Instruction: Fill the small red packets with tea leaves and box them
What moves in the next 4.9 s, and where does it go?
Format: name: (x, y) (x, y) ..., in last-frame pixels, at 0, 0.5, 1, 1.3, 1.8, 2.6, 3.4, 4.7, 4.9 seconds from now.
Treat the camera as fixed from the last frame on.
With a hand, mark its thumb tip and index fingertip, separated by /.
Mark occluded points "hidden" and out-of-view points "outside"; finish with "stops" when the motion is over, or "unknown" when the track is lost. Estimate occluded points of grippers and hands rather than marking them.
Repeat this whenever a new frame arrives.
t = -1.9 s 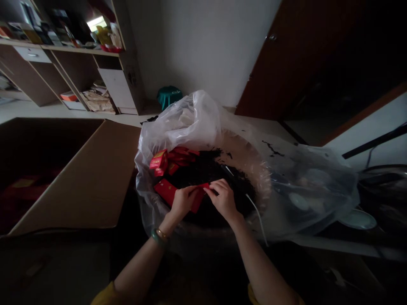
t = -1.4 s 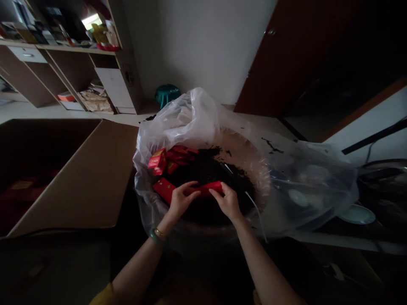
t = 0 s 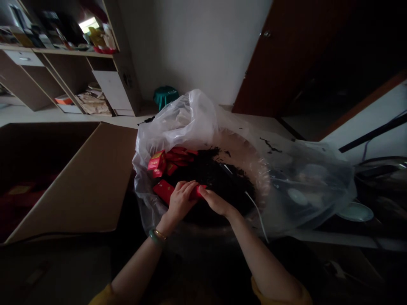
small red tea packet: (199, 191) (177, 182) (178, 182) (182, 182) (191, 179) (193, 178) (196, 179) (204, 186) (204, 185)
left hand: (194, 196)/(197, 183) (184, 183)/(174, 173) (185, 183)/(176, 173) (187, 183)/(179, 171) (197, 183)/(193, 171) (200, 183)/(193, 170) (201, 182)/(195, 170) (211, 197)/(206, 186) (210, 195)/(204, 185)
right hand: (198, 188)/(188, 196) (184, 184)/(184, 171) (200, 201)/(192, 186) (208, 190)/(199, 182) (210, 176)/(201, 169) (205, 168)/(195, 161) (203, 168)/(198, 164) (197, 180)/(207, 183) (200, 181)/(207, 184)

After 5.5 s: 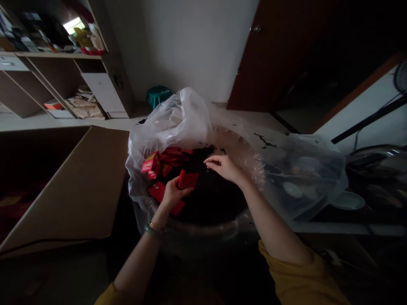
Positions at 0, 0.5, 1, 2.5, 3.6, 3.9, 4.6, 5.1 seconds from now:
small red tea packet: (187, 180) (182, 178) (186, 180) (193, 184) (191, 185) (191, 188) (190, 192) (187, 193)
left hand: (195, 188)/(190, 180) (189, 184)/(183, 178) (192, 186)/(187, 179) (199, 188)/(192, 184) (197, 186)/(192, 178) (187, 183)/(188, 179) (186, 185)/(186, 184) (184, 189)/(187, 185)
right hand: (205, 168)/(199, 167) (195, 198)/(187, 190) (205, 172)/(199, 170) (195, 175)/(193, 176) (199, 176)/(196, 175) (197, 179)/(192, 180) (194, 187)/(191, 188) (187, 192)/(191, 188)

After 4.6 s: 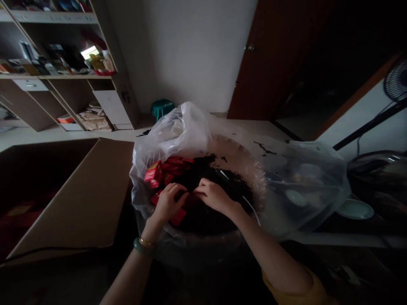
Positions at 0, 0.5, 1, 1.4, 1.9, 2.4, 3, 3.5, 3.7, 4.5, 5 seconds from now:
black handheld heat sealer with white cord: (230, 181) (230, 181) (230, 181) (230, 181) (230, 181) (230, 181) (230, 181) (227, 181) (226, 180) (227, 180) (211, 189)
left hand: (187, 193)/(188, 192) (186, 197)/(188, 193) (185, 201)/(187, 196) (184, 193)/(187, 189) (186, 199)/(189, 187) (189, 190)/(188, 189) (202, 197)/(198, 192) (201, 198)/(195, 195) (200, 198)/(194, 194) (202, 199)/(195, 195) (205, 200)/(200, 194)
right hand: (195, 195)/(193, 196) (189, 200)/(192, 196) (191, 196)/(190, 196) (187, 200)/(190, 199) (192, 185)/(190, 186) (193, 188)/(192, 191) (198, 185)/(197, 187) (221, 181)/(223, 178) (221, 180)/(223, 175) (226, 185)/(226, 184) (216, 196)/(212, 184)

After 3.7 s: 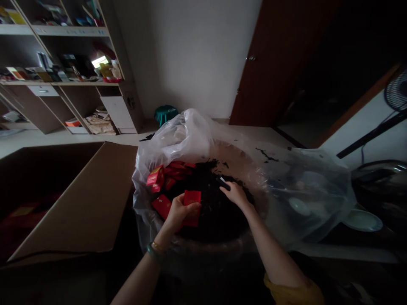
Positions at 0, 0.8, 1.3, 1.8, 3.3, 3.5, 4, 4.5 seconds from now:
black handheld heat sealer with white cord: (228, 186) (230, 187) (213, 194) (207, 198) (202, 197) (202, 198) (222, 192) (221, 192)
left hand: (202, 204)/(196, 200) (204, 204)/(197, 200) (207, 206)/(202, 200) (205, 207)/(201, 203) (202, 210)/(197, 207) (201, 210)/(197, 206) (189, 193)/(191, 195) (186, 190)/(187, 196)
right hand: (223, 186)/(225, 181) (229, 192)/(228, 190) (218, 202)/(214, 190) (212, 203)/(207, 195) (201, 201)/(199, 195) (201, 202)/(198, 195) (218, 195)/(221, 188) (194, 191)/(194, 196)

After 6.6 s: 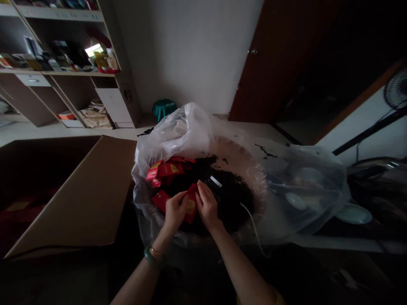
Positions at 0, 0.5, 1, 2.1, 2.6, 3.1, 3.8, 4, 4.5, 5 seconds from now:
small red tea packet: (190, 203) (193, 199) (202, 202) (200, 207) (170, 195) (164, 194) (172, 193) (176, 192) (187, 193) (191, 194)
left hand: (188, 195)/(191, 191) (190, 199)/(193, 197) (194, 202)/(195, 197) (195, 212)/(200, 194) (178, 197)/(171, 187) (174, 196)/(169, 189) (180, 196)/(173, 184) (181, 196)/(174, 184) (191, 199)/(189, 185) (195, 200)/(192, 186)
right hand: (197, 194)/(195, 182) (195, 196)/(194, 200) (201, 205)/(202, 203) (200, 198)/(190, 203) (188, 194)/(182, 186) (185, 210)/(177, 197) (190, 212)/(180, 200) (194, 208)/(185, 203) (204, 191)/(196, 185) (199, 191)/(193, 183)

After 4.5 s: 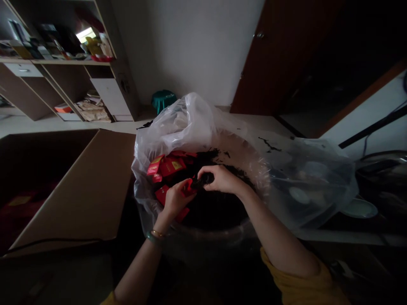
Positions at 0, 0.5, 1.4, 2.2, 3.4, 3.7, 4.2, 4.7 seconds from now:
left hand: (193, 194)/(190, 180) (196, 195)/(194, 181) (197, 195)/(190, 186) (189, 192)/(188, 187) (192, 191)/(189, 182) (193, 191)/(189, 181) (187, 193)/(188, 181) (181, 191)/(189, 186)
right hand: (206, 186)/(198, 180) (201, 187)/(195, 178) (194, 191)/(194, 188) (189, 188)/(189, 187) (206, 198)/(200, 195) (202, 184)/(196, 178) (190, 198)/(188, 193) (194, 192)/(190, 193)

